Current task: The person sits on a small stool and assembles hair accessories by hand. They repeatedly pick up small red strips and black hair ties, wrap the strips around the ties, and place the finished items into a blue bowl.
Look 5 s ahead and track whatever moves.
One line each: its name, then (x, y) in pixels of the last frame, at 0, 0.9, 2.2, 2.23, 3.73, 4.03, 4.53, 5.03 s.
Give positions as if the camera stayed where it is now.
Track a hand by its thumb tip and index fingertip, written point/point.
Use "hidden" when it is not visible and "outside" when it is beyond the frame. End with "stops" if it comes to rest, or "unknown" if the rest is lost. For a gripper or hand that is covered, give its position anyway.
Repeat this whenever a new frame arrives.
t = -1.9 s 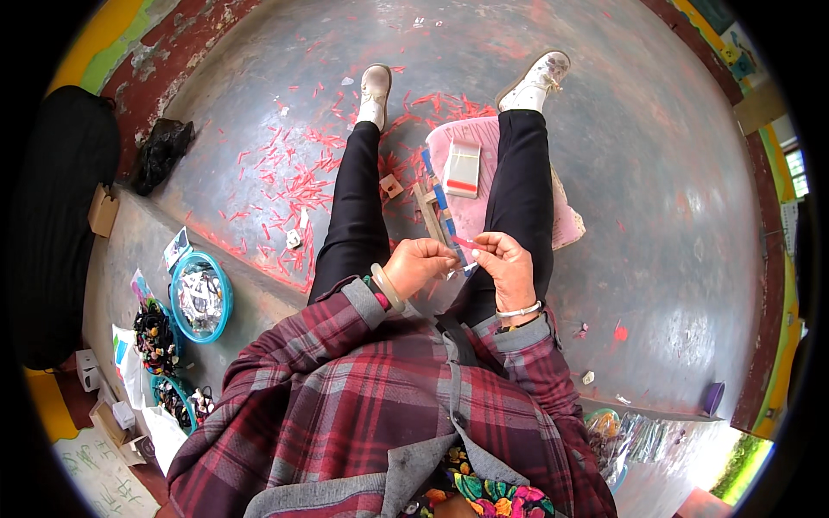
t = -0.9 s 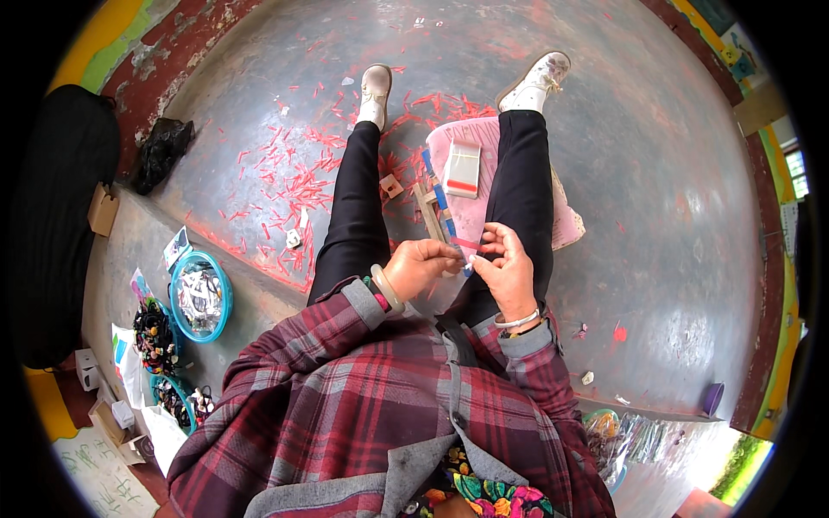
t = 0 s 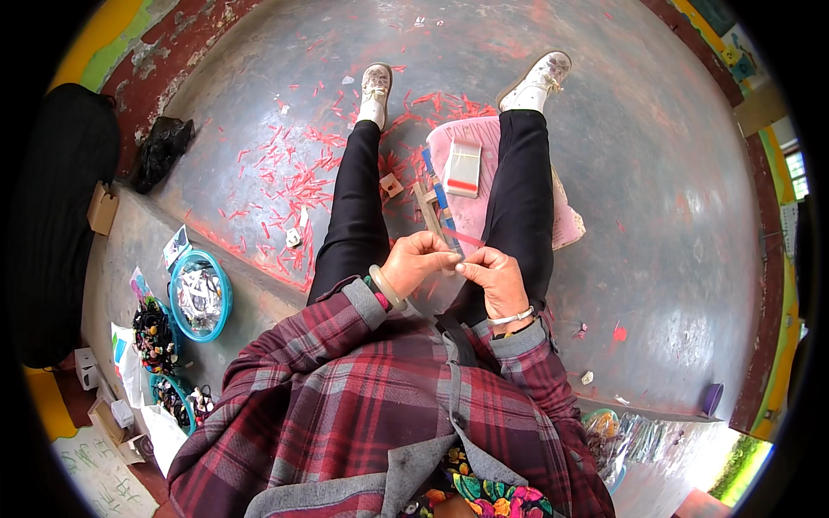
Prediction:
small clear plastic bag with red strip: (460, 253) (447, 269) (482, 302) (488, 305) (468, 253) (463, 263) (460, 262) (451, 264)
left hand: (450, 257)/(449, 256) (451, 248)/(454, 247) (477, 308)/(496, 305) (476, 305)/(493, 302) (463, 261)/(452, 259) (457, 263)/(452, 260) (454, 259)/(451, 241) (441, 242)/(452, 244)
right hand: (460, 267)/(464, 265) (455, 272)/(462, 270) (489, 306)/(487, 298) (490, 301)/(486, 293) (476, 264)/(481, 253) (474, 268)/(475, 259) (480, 258)/(476, 255) (479, 246)/(468, 253)

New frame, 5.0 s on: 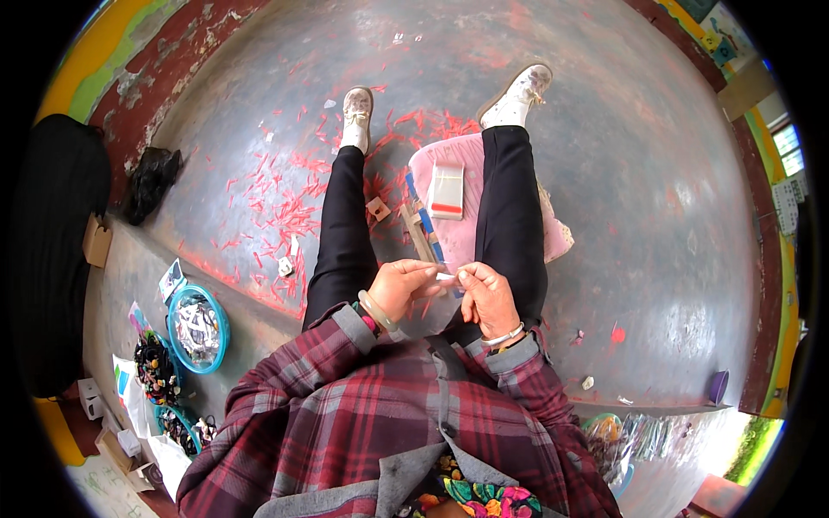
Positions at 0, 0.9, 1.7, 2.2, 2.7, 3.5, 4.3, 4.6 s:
small clear plastic bag with red strip: (439, 290) (431, 297) (432, 298) (427, 301) (441, 285) stops
left hand: (428, 269)/(439, 269) (427, 269)/(441, 268) (429, 270)/(446, 264) (419, 264)/(436, 259) (440, 284)/(449, 273) stops
right hand: (465, 272)/(455, 278) (461, 273)/(442, 277) (457, 282)/(438, 281) (455, 284)/(445, 277) (447, 298)/(448, 296) (459, 274)/(459, 266) (459, 274)/(454, 274) (454, 278)/(458, 271)

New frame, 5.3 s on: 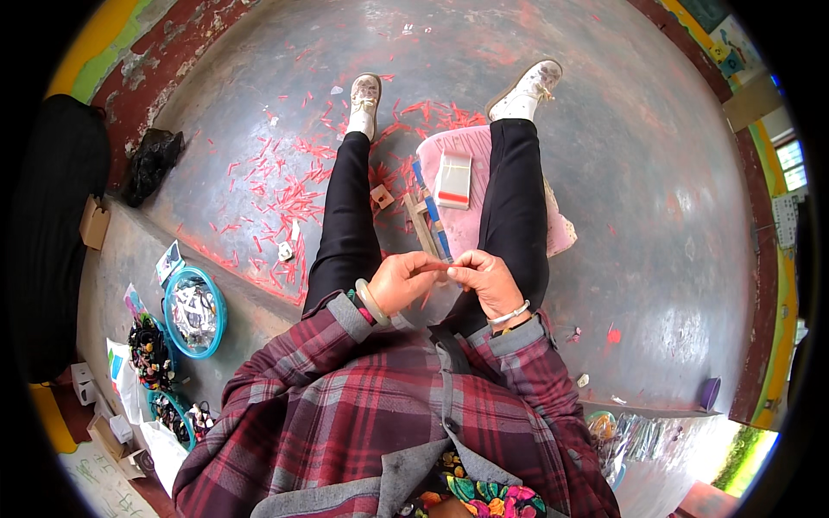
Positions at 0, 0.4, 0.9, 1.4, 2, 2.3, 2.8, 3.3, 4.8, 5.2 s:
small clear plastic bag with red strip: (438, 280) (438, 280) (421, 248) (441, 179) hidden hidden hidden hidden (421, 254) (422, 275)
stack of clear bags with red strips: (453, 181) (453, 181) (453, 181) (453, 181) (463, 181) (429, 177) (366, 235) (357, 254) (528, 189) (529, 190)
blue bowl of black hair ties: hidden hidden (545, 432) (533, 431) (551, 434) (591, 381) (468, 152) (476, 157) (469, 166) (469, 166)
left hand: (437, 272)/(443, 269) (432, 275)/(440, 271) (423, 241)/(427, 242) (423, 191)/(439, 185) (452, 182)/(447, 190) (412, 186)/(415, 189) (358, 237)/(364, 238) (347, 255)/(353, 254) (418, 242)/(423, 244) (425, 273)/(424, 273)
right hand: (453, 268)/(452, 270) (450, 271)/(457, 267) (566, 326)/(567, 321) (527, 430)/(527, 414) (564, 411)/(557, 401) (626, 360)/(619, 345) (502, 197)/(498, 189) (484, 193)/(482, 192) (536, 199)/(537, 187) (441, 282)/(433, 268)

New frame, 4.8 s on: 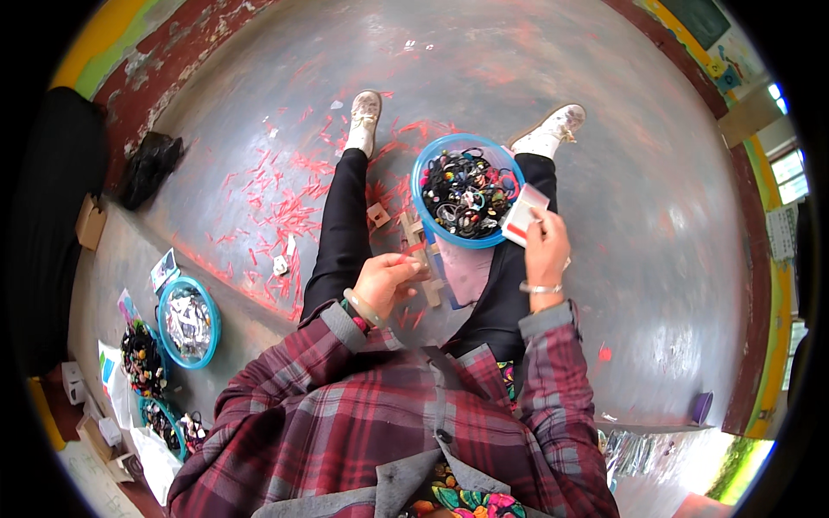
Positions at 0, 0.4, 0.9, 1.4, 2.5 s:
small clear plastic bag with red strip: (417, 276) (418, 297) (418, 310) stops
left hand: (415, 264)/(420, 266) (420, 294)/(419, 294) (420, 291)/(424, 291) (414, 286)/(423, 288) (411, 292)/(419, 291)
right hand: (532, 224)/(533, 212) (436, 304)/(428, 290) (431, 311)/(431, 307) (428, 308)/(430, 302) (482, 219)/(481, 214)

